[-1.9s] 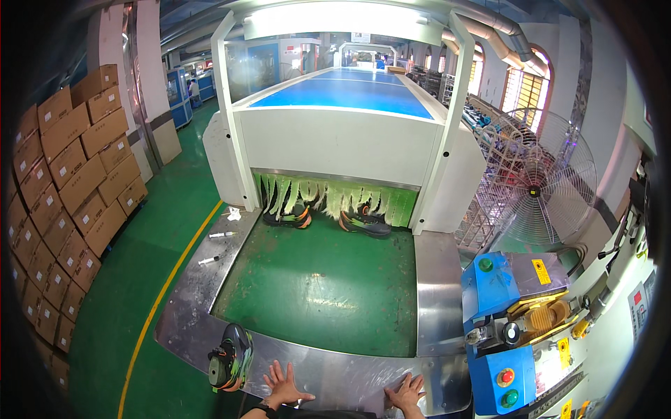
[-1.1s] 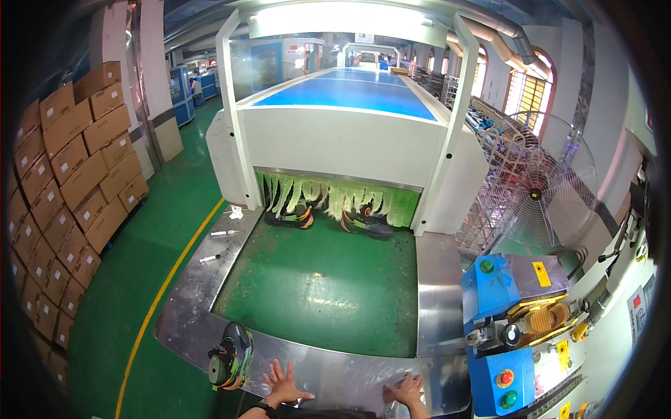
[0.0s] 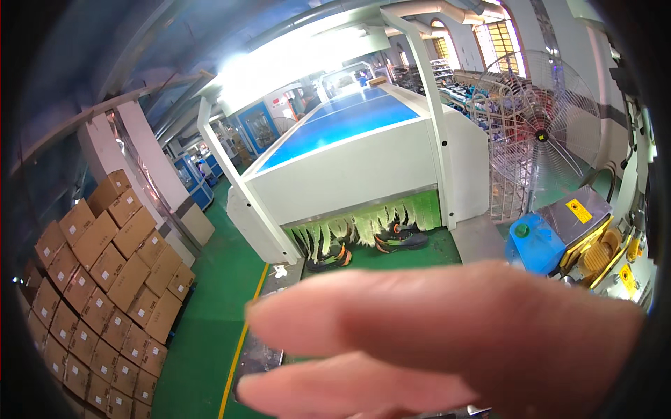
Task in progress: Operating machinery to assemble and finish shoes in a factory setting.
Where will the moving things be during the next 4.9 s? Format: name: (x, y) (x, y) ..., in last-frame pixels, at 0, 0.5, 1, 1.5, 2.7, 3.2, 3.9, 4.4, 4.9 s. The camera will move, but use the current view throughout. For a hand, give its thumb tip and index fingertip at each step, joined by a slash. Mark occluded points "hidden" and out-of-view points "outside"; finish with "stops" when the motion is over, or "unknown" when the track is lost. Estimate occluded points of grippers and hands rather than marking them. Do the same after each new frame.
black sneaker with green and orange accents: (401, 240) (401, 240) (401, 240) (401, 240) (389, 249) (381, 342) (546, 387) (606, 264) (602, 249)
left hand: (389, 417)/(363, 395) (391, 415)/(365, 393) (394, 416)/(365, 392) (390, 409)/(368, 392) (374, 330)/(366, 320) (377, 342)/(397, 349) (514, 392)/(526, 377) (491, 378)/(493, 363) (492, 379)/(493, 371)

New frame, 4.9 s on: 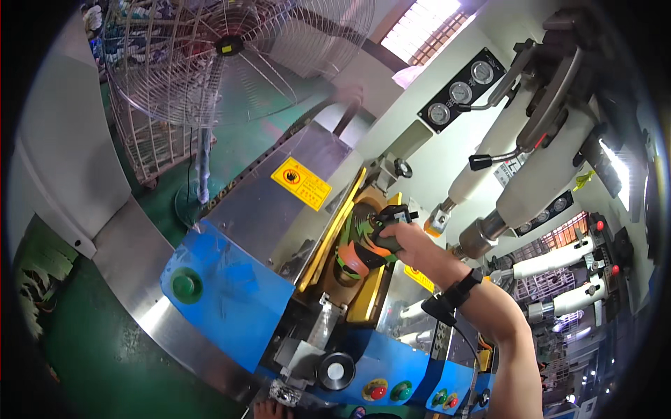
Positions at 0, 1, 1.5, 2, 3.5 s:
left hand: (289, 411)/(279, 399) (277, 408)/(264, 394) (267, 398)/(244, 379) outside/(259, 413) unknown
right hand: (383, 222)/(384, 219) (354, 261)/(369, 250) (266, 378)/(258, 342) (370, 412)/(395, 382) unknown

